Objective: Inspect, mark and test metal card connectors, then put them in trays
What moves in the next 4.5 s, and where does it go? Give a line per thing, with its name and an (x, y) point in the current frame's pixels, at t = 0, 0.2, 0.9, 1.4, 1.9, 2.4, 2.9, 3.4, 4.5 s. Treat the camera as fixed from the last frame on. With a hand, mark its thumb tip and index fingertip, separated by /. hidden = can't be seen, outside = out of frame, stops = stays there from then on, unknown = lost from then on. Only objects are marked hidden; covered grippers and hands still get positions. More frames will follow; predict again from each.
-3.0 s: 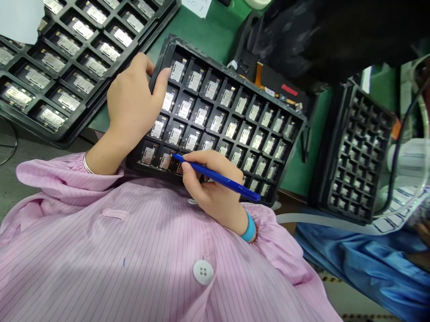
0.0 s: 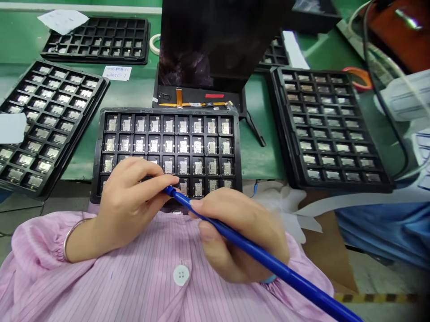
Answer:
blue marker pen: (262, 257) (242, 247) (311, 108) (263, 111) stops
blue pen cap: (169, 191) (172, 204) (311, 87) (260, 97) stops
metal card connector: (228, 185) (228, 185) (228, 185) (228, 185) (228, 185) (231, 186) (236, 188) (251, 194) (250, 200)
metal card connector: (213, 186) (213, 186) (213, 186) (213, 186) (213, 186) (213, 186) (214, 183) (225, 184) (228, 194)
left hand: (167, 189)/(191, 183) (162, 202)/(198, 189) (117, 165)/(105, 128) (200, 221)/(205, 202) (207, 204)/(210, 186) (208, 201)/(213, 189) (217, 187)/(218, 183) (229, 185)/(217, 182) (230, 193)/(223, 192)
right hand: (203, 220)/(189, 215) (194, 222)/(186, 212) (298, 115)/(301, 94) (240, 198)/(237, 189) (229, 204)/(228, 189) (233, 202)/(232, 194) (242, 190)/(238, 185) (261, 196)/(260, 203) (255, 200)/(262, 213)

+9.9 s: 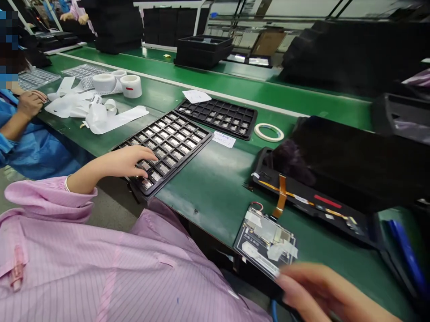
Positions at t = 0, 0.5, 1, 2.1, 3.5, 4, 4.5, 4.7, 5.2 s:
metal card connector: hidden hidden (164, 165) (186, 195) stops
metal card connector: hidden hidden hidden (182, 148) (188, 183) stops
metal card connector: hidden hidden hidden hidden hidden (181, 158) (193, 163) (199, 166) (202, 176)
left hand: (149, 173)/(157, 161) (151, 181)/(157, 174) (152, 180)/(155, 176) (177, 156)/(179, 155) (158, 169)/(163, 166) (160, 178)/(162, 171) (155, 173)/(158, 170) (155, 169)/(156, 169) (139, 186)/(142, 183)

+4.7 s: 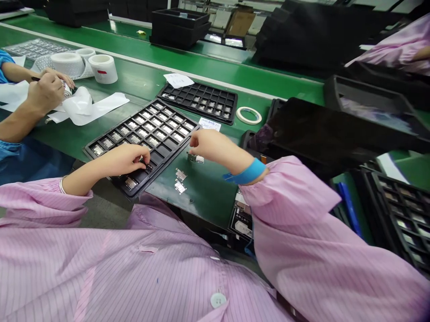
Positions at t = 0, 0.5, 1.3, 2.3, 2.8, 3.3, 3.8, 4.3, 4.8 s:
metal card connector: (190, 156) (193, 165) (198, 166) stops
metal card connector: (130, 183) (132, 183) (132, 182) (200, 192) stops
metal card connector: hidden hidden hidden hidden (180, 135) (189, 162) (186, 164) stops
metal card connector: hidden hidden hidden hidden hidden hidden (190, 122) (206, 149) hidden
metal card connector: hidden hidden hidden hidden (202, 122) (207, 135) (212, 150) (217, 165) (217, 165)
left hand: (145, 165)/(146, 164) (129, 185)/(133, 181) (130, 180)/(126, 184) (176, 142)/(179, 139) (175, 137)/(177, 135) (184, 161)/(187, 161) (166, 128)/(165, 130) (124, 156)/(129, 154) (127, 165)/(132, 159)
right hand: (190, 152)/(189, 150) (193, 158)/(190, 158) (193, 130)/(190, 123) (191, 128)/(192, 125) (204, 124)/(201, 121) (190, 126)/(189, 126) (193, 124)/(191, 124) (211, 155)/(209, 155) (144, 153)/(149, 147)

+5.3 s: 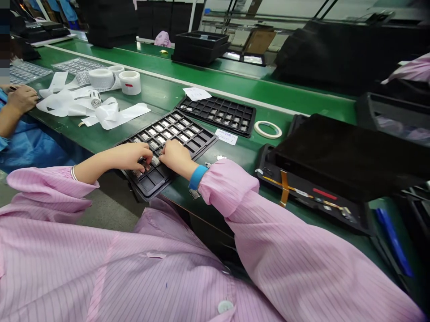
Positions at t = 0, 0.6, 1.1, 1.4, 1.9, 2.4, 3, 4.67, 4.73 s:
metal card connector: (146, 165) (170, 181) (184, 191) stops
metal card connector: (156, 160) (202, 156) (209, 158) stops
metal card connector: hidden hidden hidden (133, 170) (134, 169) (144, 170) (215, 169) hidden hidden
metal card connector: hidden hidden hidden hidden hidden (192, 137) (225, 172) hidden hidden
left hand: (144, 170)/(146, 166) (168, 175)/(167, 176) (157, 146)/(156, 142) (133, 178)/(138, 175) (135, 178)/(136, 171) (145, 166)/(143, 164) (209, 170)/(210, 169) (221, 189)/(227, 191) (256, 230)/(265, 235)
right hand: (163, 156)/(164, 152) (204, 155)/(201, 155) (197, 142)/(196, 142) (154, 161)/(154, 158) (156, 161)/(154, 156) (198, 141)/(193, 138) (229, 174)/(221, 168) (332, 303)/(323, 282) (321, 295)/(311, 278)

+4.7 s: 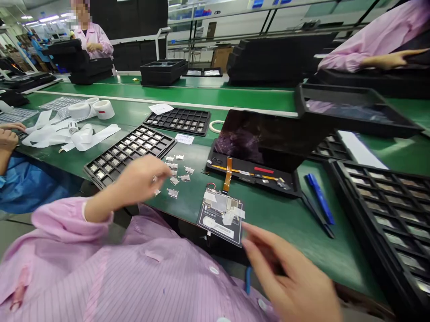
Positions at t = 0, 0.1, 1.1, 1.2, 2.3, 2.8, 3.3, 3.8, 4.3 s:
metal card connector: hidden hidden (209, 207) (208, 207) (187, 193) (192, 200) (197, 201) (215, 205) (240, 218)
small memory card: hidden hidden (207, 174) (207, 174) (207, 174) (214, 180) (226, 189) (241, 202) (250, 216)
left hand: (160, 176)/(167, 177) (181, 199)/(190, 202) (214, 206)/(209, 204) (214, 207)/(210, 204) (188, 192)/(186, 190) (196, 197)/(194, 197) (198, 200)/(198, 198) (215, 199)/(216, 202) (241, 212)/(237, 211)
right hand: (237, 241)/(231, 227) (231, 237)/(224, 227) (288, 186)/(284, 184) (283, 185)/(282, 184) (299, 183)/(294, 181) (208, 175)/(206, 176) (210, 175)/(206, 176) (245, 199)/(240, 201) (253, 217)/(252, 223)

